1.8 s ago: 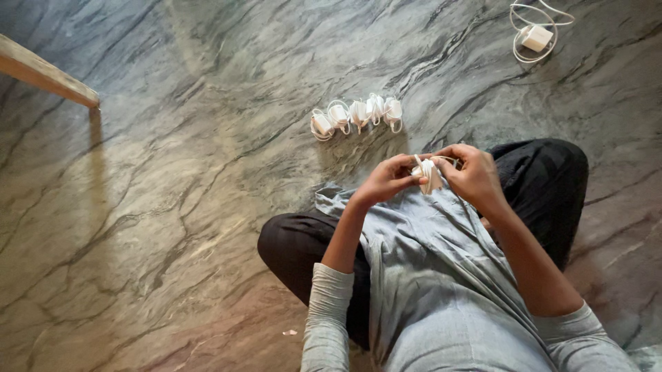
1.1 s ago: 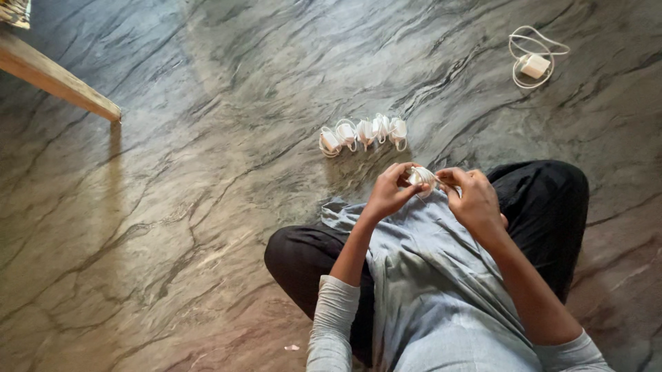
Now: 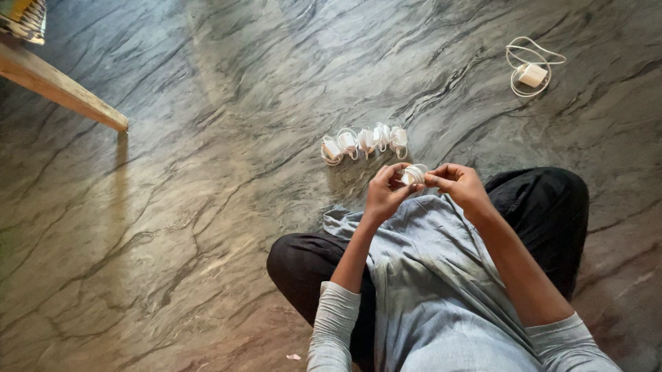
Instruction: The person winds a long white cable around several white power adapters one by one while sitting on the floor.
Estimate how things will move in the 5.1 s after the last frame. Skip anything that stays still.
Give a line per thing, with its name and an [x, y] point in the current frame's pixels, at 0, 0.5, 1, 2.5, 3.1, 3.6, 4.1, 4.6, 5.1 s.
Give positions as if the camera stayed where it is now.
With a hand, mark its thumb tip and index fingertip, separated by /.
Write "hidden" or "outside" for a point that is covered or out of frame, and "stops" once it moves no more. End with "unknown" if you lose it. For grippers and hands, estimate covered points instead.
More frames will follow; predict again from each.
white power adapter with cable: [414, 176] [411, 172] [407, 168] [435, 148] [420, 124] [417, 117] [420, 113] stops
left hand: [420, 186]/[410, 166] [416, 181]/[404, 163] [415, 180]/[400, 162] [432, 175]/[416, 158] [426, 168]/[408, 143] [427, 168]/[411, 147] [432, 147]/[412, 120] [406, 152]/[389, 124] [409, 167]/[388, 138]
right hand: [430, 178]/[429, 177] [425, 173]/[427, 172] [421, 177]/[421, 174] [439, 152]/[435, 150] [420, 127]/[425, 130] [420, 126]/[434, 123] [422, 120]/[447, 97] [425, 133]/[450, 100] [432, 150]/[447, 118]

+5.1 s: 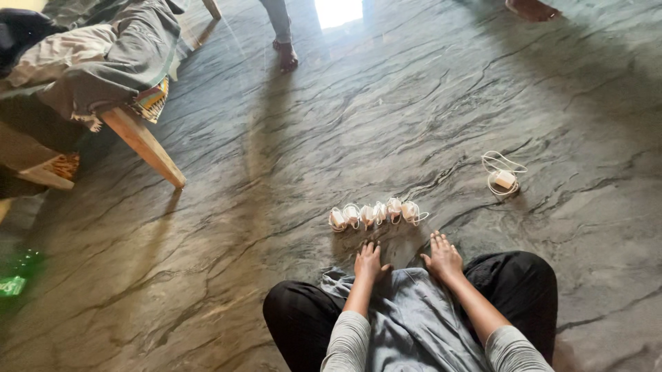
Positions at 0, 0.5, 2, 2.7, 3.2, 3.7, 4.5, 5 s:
white power adapter with cable: [504, 180] [504, 180] [504, 180] [486, 198] [465, 240] [460, 252] [425, 293] [392, 290]
left hand: [397, 264]/[380, 236] [392, 272]/[376, 242] [375, 281]/[373, 281] [387, 286]/[375, 283] [387, 290]/[375, 282] [387, 287]/[377, 278] [395, 295]/[389, 282] [394, 292]/[395, 284]
right hand: [418, 252]/[432, 227] [418, 258]/[430, 233] [508, 210]/[520, 201] [498, 215]/[502, 202] [481, 246]/[477, 250] [456, 261]/[472, 255] [412, 297]/[421, 283] [390, 301]/[397, 282]

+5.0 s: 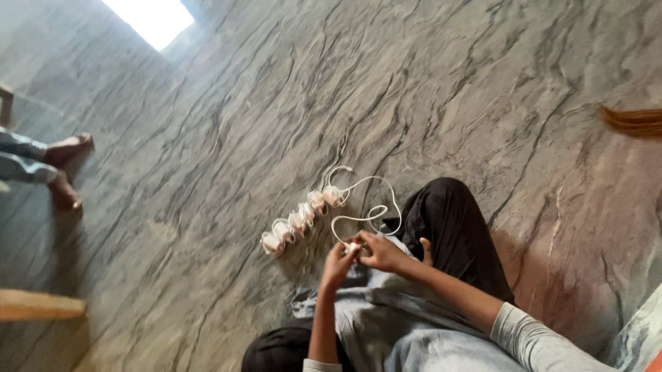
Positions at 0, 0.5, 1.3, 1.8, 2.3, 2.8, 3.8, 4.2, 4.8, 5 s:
white power adapter with cable: [332, 195] [332, 195] [332, 195] [343, 201] [351, 197] [362, 207] [358, 234] stops
white power adapter with cable: [354, 249] [213, 324] [193, 357] [189, 316] [189, 316] [189, 316] [189, 316] [189, 316] hidden hidden
left hand: [359, 247]/[357, 238] [228, 327]/[212, 319] [191, 354]/[197, 361] [261, 276]/[251, 278] [235, 311]/[235, 321] [245, 274]/[230, 280] [365, 249]/[361, 248] [363, 249]/[359, 251] [352, 251]/[351, 251] [346, 249]/[347, 247]
right hand: [358, 258]/[355, 238] [372, 239]/[372, 225] [351, 249]/[349, 238] [360, 202]/[359, 191] [362, 201]/[360, 193] [381, 203]/[367, 210] [373, 242]/[373, 232] [372, 246]/[372, 236] [372, 244]/[371, 233] [373, 242]/[370, 231]

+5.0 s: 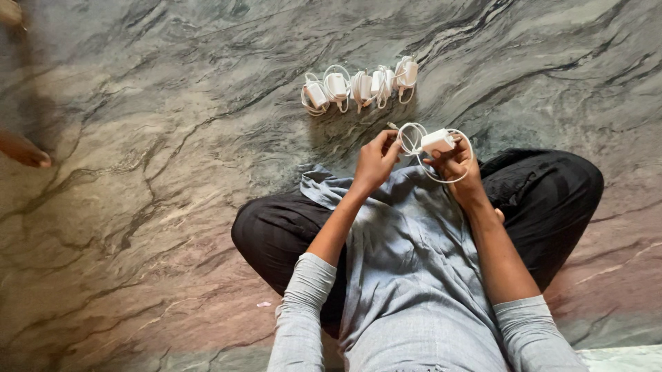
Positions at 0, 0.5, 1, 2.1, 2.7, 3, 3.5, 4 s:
white power adapter with cable: [437, 143] [442, 141] [432, 140] [429, 136] [429, 131] stops
left hand: [399, 141]/[400, 137] [396, 133]/[397, 134] [408, 147]/[410, 132] [399, 138]/[401, 124] [397, 134]/[398, 123] [396, 132]/[398, 122] [398, 131]/[399, 119] [405, 131]/[404, 120]
right hand: [439, 152]/[443, 134] [444, 148]/[438, 140] [431, 149]/[429, 136] [421, 141]/[424, 127] stops

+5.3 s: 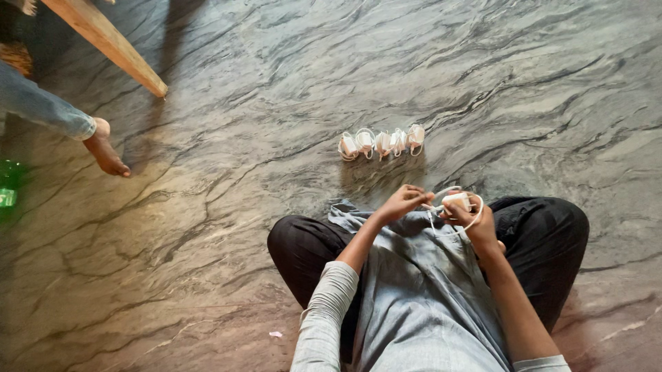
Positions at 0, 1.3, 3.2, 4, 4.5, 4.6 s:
white power adapter with cable: [456, 203] [406, 200] [402, 218] [448, 173] [337, 129] [323, 127]
left hand: [430, 198]/[430, 202] [378, 180]/[383, 175] [405, 201]/[416, 206] [442, 176]/[438, 160] [339, 134]/[336, 127] [322, 131]/[319, 122]
right hand: [448, 205]/[450, 197] [482, 239]/[468, 237] outside [460, 234]/[452, 243] [515, 257]/[513, 252] [539, 278]/[536, 271]

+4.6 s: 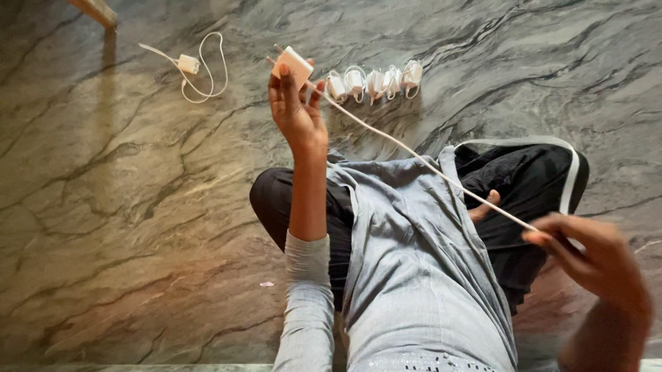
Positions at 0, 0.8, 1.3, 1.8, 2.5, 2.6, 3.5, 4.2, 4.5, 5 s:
white power adapter with cable: [293, 68] [440, 115] [442, 100] [332, 73] [446, 126] [447, 130] [454, 132] [478, 139] [438, 119] [457, 129]
left hand: [293, 73]/[289, 60] [425, 130]/[441, 88] [444, 126]/[460, 117] [342, 93]/[344, 69] [454, 158]/[465, 123] [457, 162]/[469, 126] [491, 174]/[477, 128] [485, 163]/[498, 141] [464, 135]/[468, 114] [490, 171]/[476, 111]
right hand: [535, 238]/[532, 230] [524, 138]/[527, 147] [523, 178]/[534, 150] [482, 212]/[470, 210] [488, 154]/[495, 161] [496, 152]/[502, 162] [491, 179]/[469, 179] [499, 165]/[497, 158] [482, 218]/[463, 168] [477, 166]/[475, 162]

